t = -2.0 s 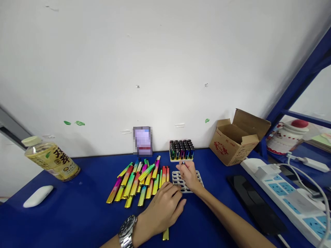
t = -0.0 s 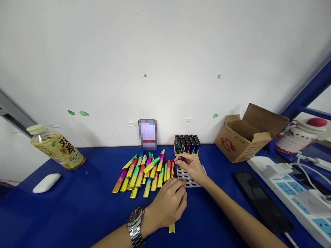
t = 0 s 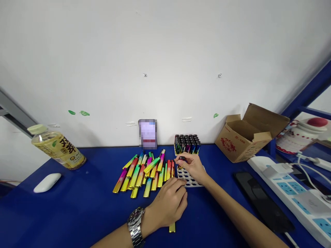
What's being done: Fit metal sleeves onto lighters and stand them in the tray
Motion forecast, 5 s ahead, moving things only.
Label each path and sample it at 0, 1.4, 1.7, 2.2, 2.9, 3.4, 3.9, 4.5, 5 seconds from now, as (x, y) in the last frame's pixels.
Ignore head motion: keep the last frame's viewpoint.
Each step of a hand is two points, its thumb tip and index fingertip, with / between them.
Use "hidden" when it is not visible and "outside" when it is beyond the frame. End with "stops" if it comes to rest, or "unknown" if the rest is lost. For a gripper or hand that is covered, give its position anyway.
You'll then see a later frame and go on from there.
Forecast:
green and gold lighter: (152, 165) (157, 158) (194, 147) (196, 158) (190, 157) (182, 166) stops
left hand: (185, 193)/(189, 195) (185, 196)/(189, 193) (185, 193)/(189, 195) (185, 193)/(189, 196) (185, 193)/(189, 196) (185, 193)/(189, 196) (185, 193)/(189, 196) (174, 178)/(175, 175) (174, 176)/(175, 178)
right hand: (176, 160)/(175, 161) (153, 161)/(154, 145) (186, 146)/(188, 150) (195, 149)/(194, 164) (193, 149)/(188, 157) (185, 163)/(182, 169) (180, 166)/(186, 175) (215, 158)/(223, 176) (175, 170)/(178, 181)

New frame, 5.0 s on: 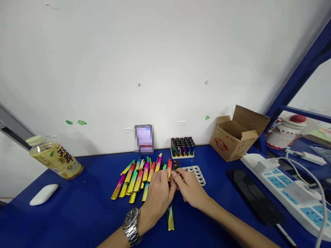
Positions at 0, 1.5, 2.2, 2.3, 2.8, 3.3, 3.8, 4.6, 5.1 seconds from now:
red and gold lighter: (170, 173) (179, 170) (178, 175) stops
blue and gold lighter: (171, 218) (171, 218) (171, 218) (171, 218) (170, 200) (184, 182) (198, 166) (193, 168) (191, 169)
left hand: (171, 178)/(172, 180) (179, 189)/(180, 196) (180, 191)/(180, 196) (179, 191)/(180, 197) (176, 204)/(170, 211) (186, 190)/(183, 192) (184, 195)/(188, 188) (184, 196)/(186, 184) (184, 195)/(185, 185)
right hand: (172, 171)/(175, 183) (183, 166)/(179, 168) (181, 169)/(188, 180) (190, 162)/(197, 175) (194, 161)/(204, 174) (181, 178)/(184, 186) (197, 153)/(194, 167) (192, 161)/(192, 172) (190, 159)/(185, 163)

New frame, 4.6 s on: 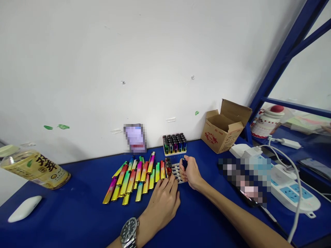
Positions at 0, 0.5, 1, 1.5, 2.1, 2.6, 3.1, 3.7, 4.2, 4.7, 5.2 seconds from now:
blue and gold lighter: (185, 164) (181, 165) (173, 172) (170, 170) (170, 170) (170, 170) (170, 170) (170, 170) hidden hidden hidden
magenta and gold lighter: (151, 163) (151, 163) (151, 163) (152, 161) (175, 169) (190, 161) (189, 161) (183, 158) (174, 171) (172, 174) (171, 174)
red and gold lighter: (144, 171) (144, 171) (144, 171) (144, 171) (144, 171) (144, 171) (144, 171) (144, 171) (144, 171) (146, 168) (174, 174)
left hand: (177, 191)/(179, 180) (177, 191)/(178, 181) (176, 192)/(177, 191) (155, 169)/(152, 170) (173, 182)/(174, 182) (177, 189)/(178, 192) (175, 189)/(177, 193) (173, 187)/(176, 182) (165, 183)/(166, 188) (145, 170)/(143, 172) (171, 182)/(173, 180)
right hand: (184, 157)/(184, 168) (181, 155)/(176, 159) (174, 166)/(169, 167) (170, 171)/(176, 176) (173, 171)/(168, 168) (189, 150)/(188, 164) (187, 152)/(188, 166) (185, 153)/(179, 158) (172, 169)/(172, 172) (172, 175)/(177, 179) (178, 173)/(173, 169)

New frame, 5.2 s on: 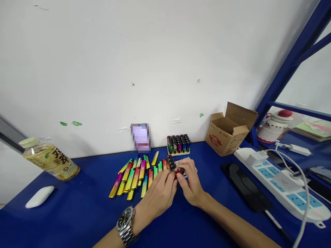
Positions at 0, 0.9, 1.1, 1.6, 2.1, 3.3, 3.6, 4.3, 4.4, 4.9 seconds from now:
red and gold lighter: (178, 173) (191, 160) (187, 159) (177, 161) (178, 160) (175, 157) (173, 159) hidden hidden hidden
magenta and gold lighter: (142, 169) hidden hidden hidden hidden hidden hidden (166, 159) (170, 160) (190, 154)
left hand: (174, 181)/(176, 179) (152, 163)/(150, 166) (144, 164)/(141, 167) (145, 167)/(142, 174) (144, 168)/(143, 174) (144, 169)/(143, 174) (144, 169)/(142, 175) (162, 167)/(164, 166) (165, 169)/(168, 167) (163, 166)/(164, 165)
right hand: (182, 172)/(176, 168) (190, 151)/(189, 162) (188, 149)/(186, 157) (178, 159)/(176, 163) (178, 162)/(178, 162) (174, 162)/(173, 155) (177, 161)/(172, 159) (171, 161)/(166, 158) (169, 161)/(164, 160) (190, 144)/(190, 157)

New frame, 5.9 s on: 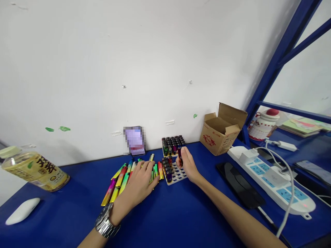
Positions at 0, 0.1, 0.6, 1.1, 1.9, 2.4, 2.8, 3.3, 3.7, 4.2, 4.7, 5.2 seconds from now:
magenta and gold lighter: (180, 157) (179, 157) (174, 162) (173, 162) hidden hidden hidden hidden hidden hidden hidden hidden
green and gold lighter: (156, 171) (156, 171) (156, 171) (157, 173) (166, 169) (184, 152) (186, 157) (188, 156) (183, 156) (175, 164) hidden hidden
green and gold lighter: (151, 180) (151, 180) (151, 180) (151, 180) (151, 180) (151, 180) (151, 180) (151, 180) (151, 180) (151, 180) (156, 189) (160, 189)
left hand: (158, 174)/(157, 164) (159, 176)/(156, 161) (159, 183)/(158, 161) (158, 182)/(156, 154) (169, 184)/(162, 165) (130, 133)/(128, 139) (133, 136)/(129, 141) (146, 175)/(146, 173) (147, 180)/(148, 182) (153, 187)/(153, 176) (156, 201)/(160, 174) (161, 198)/(153, 171)
right hand: (182, 148)/(179, 157) (180, 150)/(177, 156) (174, 161)/(171, 159) (175, 160)/(171, 159) (164, 170)/(168, 173) (180, 153)/(183, 158) (179, 154)/(187, 164) (182, 152)/(187, 162) (187, 148)/(177, 157) (174, 164)/(174, 165) (175, 182)/(174, 167) (166, 185)/(174, 181)

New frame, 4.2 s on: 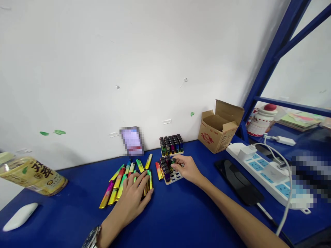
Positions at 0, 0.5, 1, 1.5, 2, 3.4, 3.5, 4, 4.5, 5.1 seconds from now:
green and gold lighter: (151, 180) (154, 189) (158, 190) (185, 151) (185, 159) (171, 165) (168, 168) stops
red and gold lighter: (143, 187) (143, 187) (143, 187) (145, 187) (151, 189) (149, 187) (149, 188) (157, 186) (186, 158) (183, 161)
left hand: (151, 188)/(152, 177) (154, 201)/(157, 174) (159, 198)/(150, 171) (149, 183)/(148, 173) (151, 188)/(152, 179) (150, 186)/(151, 181) (151, 187)/(152, 181) (154, 194)/(158, 184) (155, 193)/(158, 186) (148, 184)/(148, 179)
right hand: (171, 164)/(172, 164) (174, 181)/(172, 167) (164, 185)/(172, 181) (182, 155)/(182, 156) (183, 152)/(185, 165) (173, 163)/(173, 173) (172, 165)/(172, 174) (155, 188)/(155, 182) (185, 148)/(185, 161) (182, 153)/(181, 164)

